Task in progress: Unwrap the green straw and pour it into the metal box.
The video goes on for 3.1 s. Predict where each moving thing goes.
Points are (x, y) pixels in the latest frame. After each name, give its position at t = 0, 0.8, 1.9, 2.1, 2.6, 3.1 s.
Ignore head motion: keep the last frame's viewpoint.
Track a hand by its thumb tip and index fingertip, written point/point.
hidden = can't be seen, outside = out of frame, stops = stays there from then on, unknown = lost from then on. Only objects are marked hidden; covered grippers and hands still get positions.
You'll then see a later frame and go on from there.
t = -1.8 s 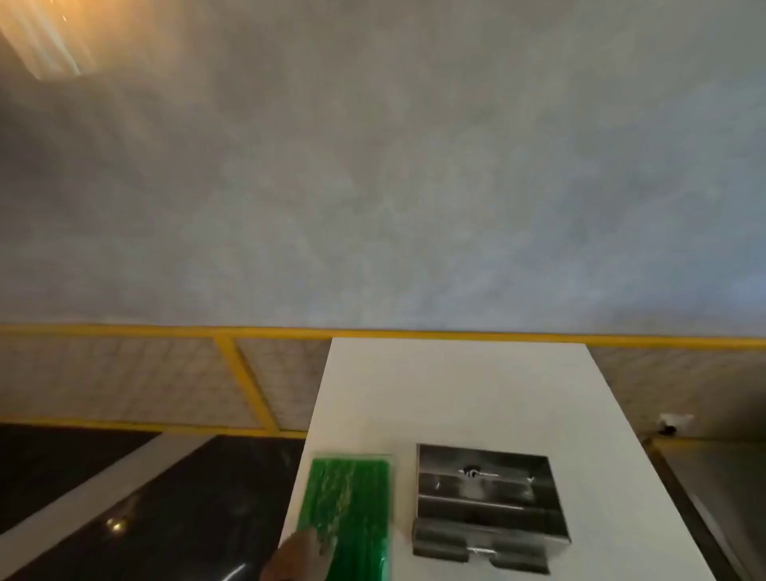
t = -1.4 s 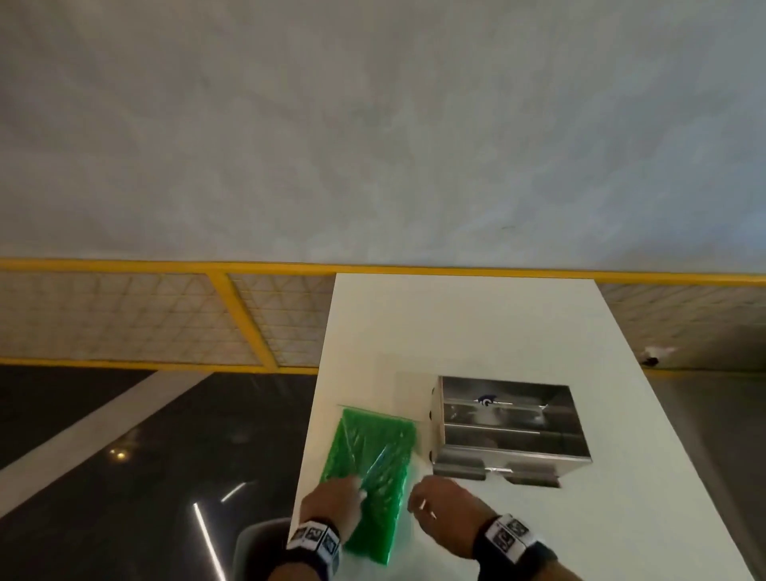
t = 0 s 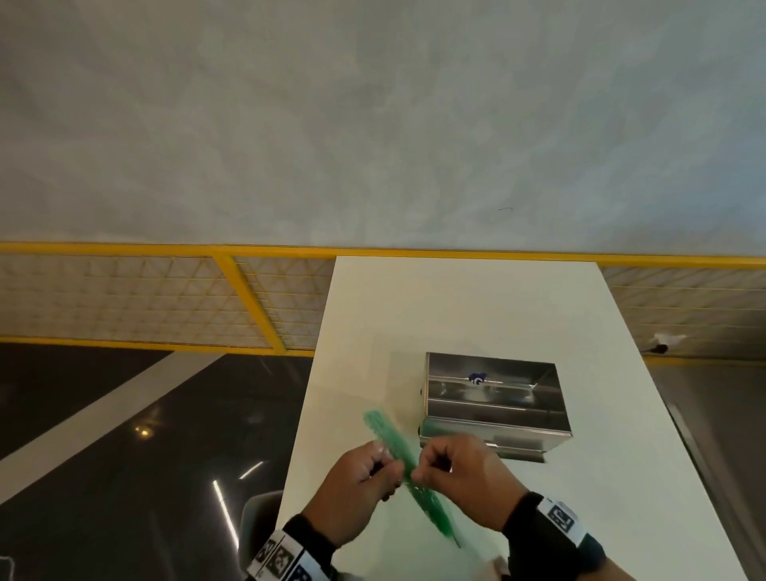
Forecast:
clear plastic zip bag: (412, 477) (395, 478) (388, 463) (392, 478) (395, 460) (405, 501)
bunch of green straws: (413, 479) (397, 481) (388, 457) (393, 457) (397, 453) (404, 466)
left hand: (402, 467)/(394, 482) (347, 472)/(342, 486) (393, 491)/(377, 426) (389, 499)/(386, 441) (411, 475)/(414, 449) (407, 513)/(404, 472)
right hand: (413, 476)/(426, 483) (425, 444)/(438, 455) (393, 475)/(386, 448) (395, 480)/(392, 471) (402, 469)/(392, 423) (403, 489)/(399, 469)

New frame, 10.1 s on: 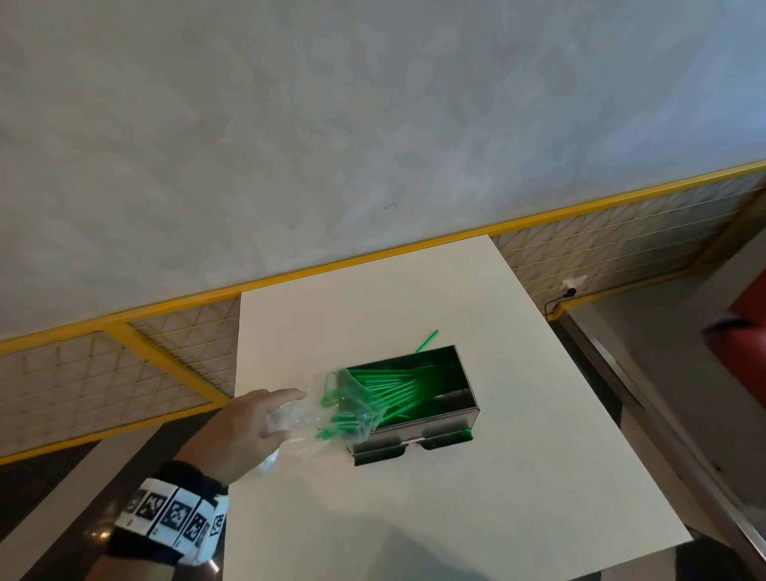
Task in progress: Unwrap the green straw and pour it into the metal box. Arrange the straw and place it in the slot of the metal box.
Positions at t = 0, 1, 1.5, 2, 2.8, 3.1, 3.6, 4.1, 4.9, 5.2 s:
single green straw: (427, 341) (427, 341) (427, 341) (414, 353) hidden hidden hidden hidden hidden hidden

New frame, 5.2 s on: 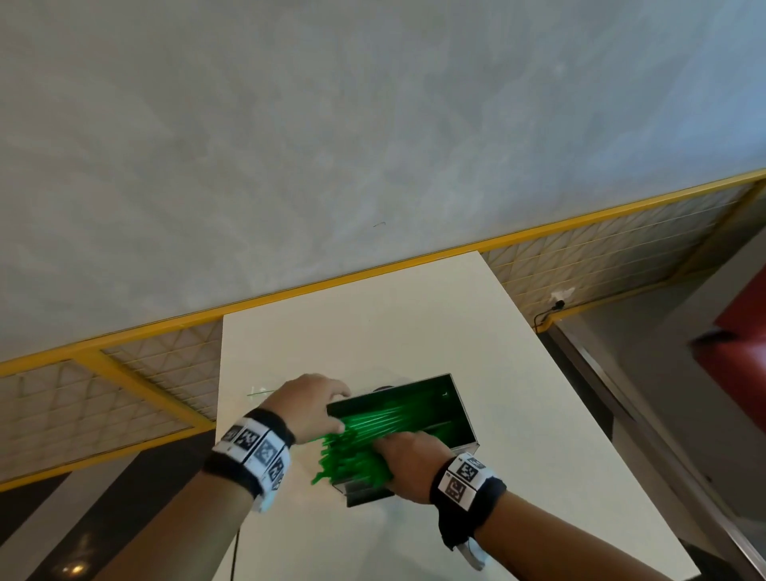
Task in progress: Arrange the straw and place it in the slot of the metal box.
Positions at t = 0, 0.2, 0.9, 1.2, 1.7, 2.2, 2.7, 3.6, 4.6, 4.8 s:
bunch of green straws: (371, 441) (363, 443) (364, 438) (362, 438) (359, 442) (363, 430) (373, 422) (367, 436) (379, 432) (376, 433)
left hand: (345, 423)/(351, 391) (332, 443)/(341, 415) (332, 443)/(351, 430) (340, 431)/(362, 413) (327, 414)/(339, 401) (341, 435)/(350, 425) (351, 450)/(350, 435) (344, 449)/(348, 448) (308, 434)/(329, 423) (322, 451)/(340, 443)
right hand: (381, 475)/(379, 455) (369, 480)/(370, 458) (368, 476)/(364, 461) (368, 474)/(362, 455) (362, 460)/(357, 446) (354, 436)/(348, 425) (365, 425)/(361, 411) (370, 448)/(359, 441) (369, 472)/(366, 455) (366, 472)/(366, 458)

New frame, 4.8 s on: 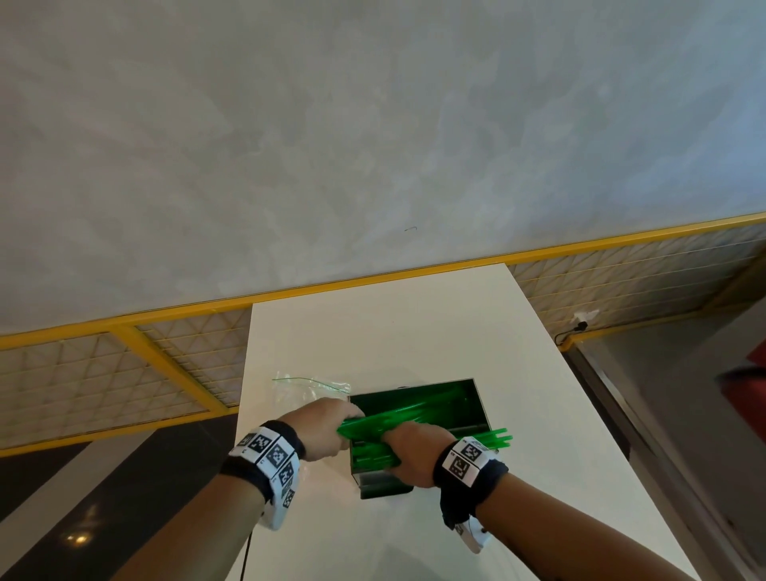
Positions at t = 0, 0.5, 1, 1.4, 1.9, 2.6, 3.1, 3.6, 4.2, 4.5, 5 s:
bunch of green straws: (397, 429) (402, 432) (410, 432) (414, 432) (415, 430) (415, 431) (417, 432) (416, 429) (420, 431) stops
left hand: (346, 439)/(363, 433) (298, 407)/(311, 410) (375, 435)/(367, 443) (391, 429)/(387, 410) (405, 429)/(381, 424) (386, 423)/(395, 409) (383, 426)/(386, 426) (387, 422)/(387, 406) (415, 423)/(384, 412) (396, 417)/(399, 415) (419, 424)/(392, 425)
right hand: (386, 464)/(386, 451) (390, 465)/(387, 452) (389, 468)/(385, 449) (393, 470)/(389, 446) (400, 471)/(392, 455) stops

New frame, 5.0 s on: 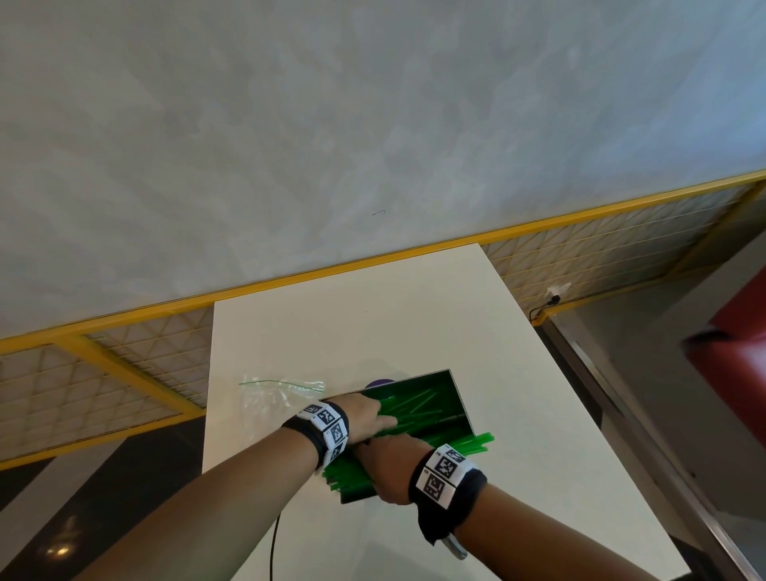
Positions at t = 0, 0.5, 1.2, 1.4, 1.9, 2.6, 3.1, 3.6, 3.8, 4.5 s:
bunch of green straws: (400, 430) (397, 429) (399, 428) (400, 430) (382, 444) (370, 452) (378, 443) (400, 393) (406, 366) (371, 439)
left hand: (396, 421)/(369, 423) (383, 432)/(371, 416) (382, 431)/(372, 423) (364, 438)/(363, 447) (364, 405)/(382, 406) (323, 425)/(345, 411) (295, 409)/(304, 419) (348, 428)/(350, 433) (379, 448)/(377, 442) (305, 461)/(320, 441)
right hand: (379, 477)/(362, 454) (378, 477)/(358, 453) (381, 477)/(360, 453) (382, 477)/(360, 451) (389, 481)/(381, 456) (365, 488)/(368, 454) (380, 465)/(375, 456) (383, 410)/(383, 405) (382, 375)/(382, 365) (383, 453)/(380, 446)

